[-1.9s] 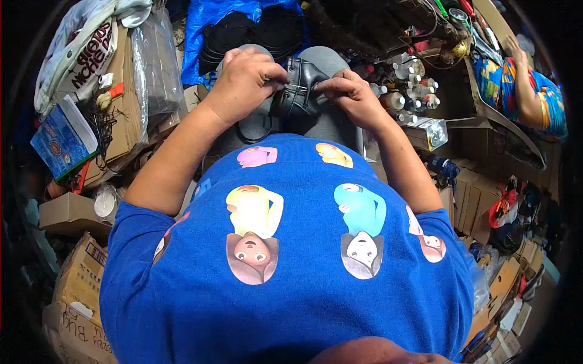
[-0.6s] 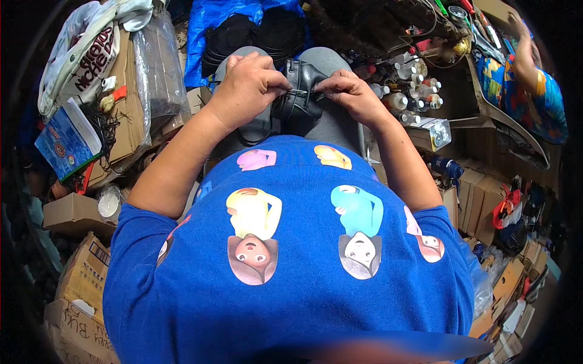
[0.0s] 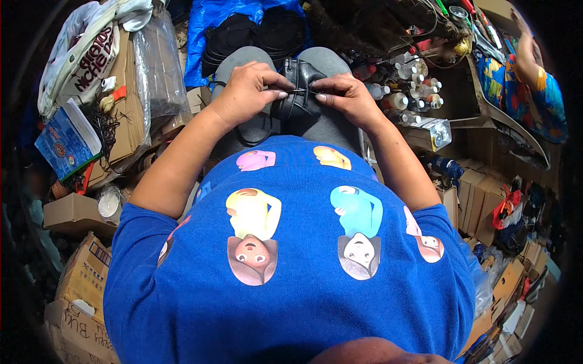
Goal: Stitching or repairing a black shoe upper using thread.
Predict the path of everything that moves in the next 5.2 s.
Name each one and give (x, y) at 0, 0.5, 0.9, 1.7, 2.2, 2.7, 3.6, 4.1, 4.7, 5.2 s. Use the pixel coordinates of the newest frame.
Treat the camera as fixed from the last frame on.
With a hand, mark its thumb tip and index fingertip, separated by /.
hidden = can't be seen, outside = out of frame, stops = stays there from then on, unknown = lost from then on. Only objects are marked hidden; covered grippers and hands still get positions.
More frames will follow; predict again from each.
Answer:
metal sewing needle: (299, 90) (308, 92) (379, 88) (340, 86) (319, 86) (315, 86) (306, 86) stops
metal sewing needle: (307, 93) (303, 93) (207, 72) hidden hidden hidden (293, 83) (299, 87) (286, 72) (299, 88)
left hand: (279, 95)/(289, 86) (297, 91)/(296, 83) (201, 72)/(197, 72) (277, 72)/(284, 50) (294, 79)/(306, 57) (297, 81)/(305, 58) (279, 83)/(290, 77) (285, 87)/(293, 80) (281, 76)/(278, 70) (287, 87)/(291, 77)
right hand: (318, 100)/(311, 87) (311, 95)/(312, 88) (381, 91)/(381, 91) (349, 94)/(344, 86) (330, 93)/(327, 86) (326, 92)/(321, 85) (329, 96)/(316, 86) stops

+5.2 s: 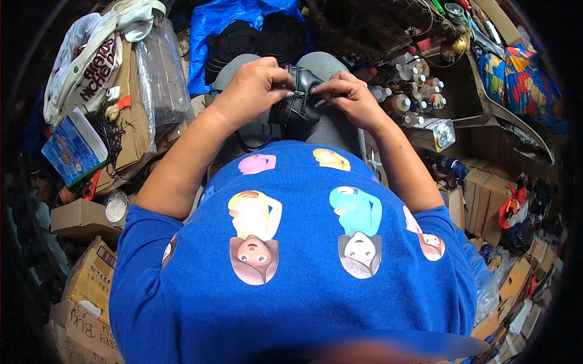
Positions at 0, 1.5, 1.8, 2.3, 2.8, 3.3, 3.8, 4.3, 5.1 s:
black stitching thread: hidden hidden (314, 89) (322, 91) (331, 80) (337, 95) (327, 97) hidden hidden
metal sewing needle: (305, 94) (308, 87) (295, 89) (260, 71) (215, 52) hidden hidden hidden (298, 89)
metal sewing needle: (298, 94) (298, 87) (318, 88) (353, 69) (393, 51) (356, 72) (322, 94) (318, 92) (310, 92)
left hand: (286, 94)/(290, 83) (292, 94)/(292, 82) (285, 91)/(283, 84) (258, 88)/(262, 85) (201, 35)/(209, 40) (277, 64)/(282, 47) (299, 87)/(305, 66) (299, 87)/(302, 66) (283, 87)/(287, 81)
right hand: (326, 101)/(315, 92) (311, 94)/(309, 86) (328, 89)/(332, 90) (338, 98)/(334, 92) (385, 54)/(375, 57) (358, 88)/(354, 80) (333, 100)/(331, 92) (329, 96)/(324, 90) (334, 98)/(318, 89)

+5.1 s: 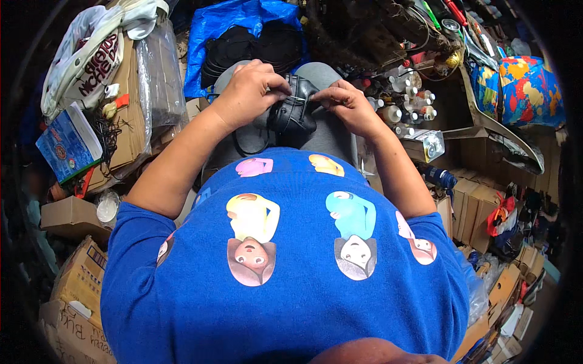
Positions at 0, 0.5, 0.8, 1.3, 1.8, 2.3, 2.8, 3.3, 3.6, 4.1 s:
black stitching thread: hidden hidden hidden hidden (324, 106) (330, 100) (334, 97) (330, 98) (331, 101) (321, 94)
metal sewing needle: (295, 98) (299, 99) (297, 98) (308, 100) (330, 87) (354, 74) (380, 61) (343, 91) (324, 108) (317, 101)
left hand: (281, 95)/(285, 90) (284, 99)/(291, 94) (281, 101)/(290, 91) (291, 94)/(290, 89) (287, 97)/(288, 91) (229, 87)/(235, 82) (201, 36)/(205, 45) (294, 92)/(308, 75) (297, 97)/(301, 78) (296, 96)/(301, 79)
right hand: (329, 108)/(314, 98) (324, 110)/(313, 98) (317, 109)/(312, 95) (315, 105)/(319, 103) (337, 96)/(341, 88) (351, 102)/(348, 97) (383, 65)/(377, 74) (337, 91)/(330, 77) (337, 116)/(334, 108) (329, 106)/(327, 100)

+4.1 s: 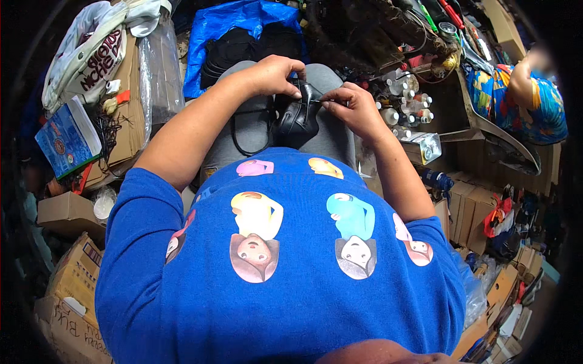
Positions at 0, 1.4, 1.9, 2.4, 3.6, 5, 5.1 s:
black stitching thread: (320, 95) hidden hidden hidden (310, 97) (331, 115) (327, 117)
metal sewing needle: hidden (293, 97) (299, 96) (306, 98) hidden hidden (326, 113)
left hand: (295, 97)/(300, 80) (279, 95)/(284, 91) (280, 99)/(289, 92) (295, 96)/(296, 88) (275, 96)/(281, 93) (293, 105)/(299, 86) (292, 105)/(296, 89)
right hand: (328, 106)/(326, 101) (326, 107)/(314, 97) (322, 109)/(312, 95) (310, 101)/(310, 94) (325, 101)/(323, 94) (341, 111)/(333, 95) (338, 123)/(332, 112)

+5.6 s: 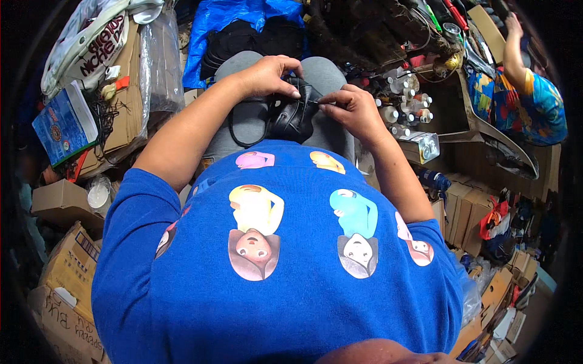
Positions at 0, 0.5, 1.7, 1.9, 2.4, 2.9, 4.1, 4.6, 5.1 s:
black stitching thread: (320, 95) hidden hidden hidden (315, 95) (326, 105) hidden hidden hidden
metal sewing needle: hidden hidden (294, 97) (295, 97) (321, 97) hidden (321, 102) (313, 100) (312, 99)
metal sewing needle: (314, 102) (310, 101) (305, 100) (305, 99) (300, 94) hidden hidden hidden hidden
left hand: (293, 95)/(297, 80) (296, 98)/(300, 82) (277, 98)/(286, 92) (284, 100)/(289, 92) (286, 93)/(287, 86) (257, 91)/(269, 89) (297, 96)/(303, 80) (295, 96)/(299, 82) (295, 97)/(297, 85)
right hand: (324, 109)/(323, 101) (317, 108)/(313, 99) (318, 109)/(312, 98) (311, 108)/(308, 95) (328, 102)/(334, 104) (342, 103)/(342, 104) (331, 110)/(331, 103) (323, 106)/(321, 99) (319, 104)/(317, 98)

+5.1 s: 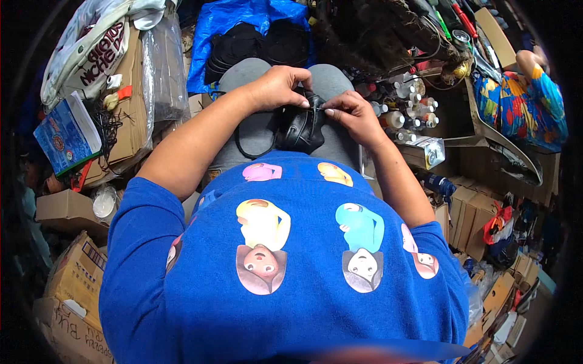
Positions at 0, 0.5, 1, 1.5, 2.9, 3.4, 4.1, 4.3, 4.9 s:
black stitching thread: hidden hidden hidden hidden (342, 97) (328, 117) hidden hidden hidden
metal sewing needle: hidden hidden (301, 102) (307, 105) (378, 75) hidden hidden hidden hidden
left hand: (303, 106)/(305, 94) (286, 85)/(301, 71) (290, 102)/(298, 96) (289, 103)/(299, 98) (222, 30)/(233, 33) (300, 112)/(306, 98) stops
right hand: (327, 114)/(325, 107) (326, 120)/(323, 110) (336, 117)/(322, 106) (331, 118)/(321, 107) (388, 74)/(383, 72) (336, 108)/(327, 99) (333, 115)/(332, 108) (330, 113)/(328, 106) (324, 110)/(321, 104)

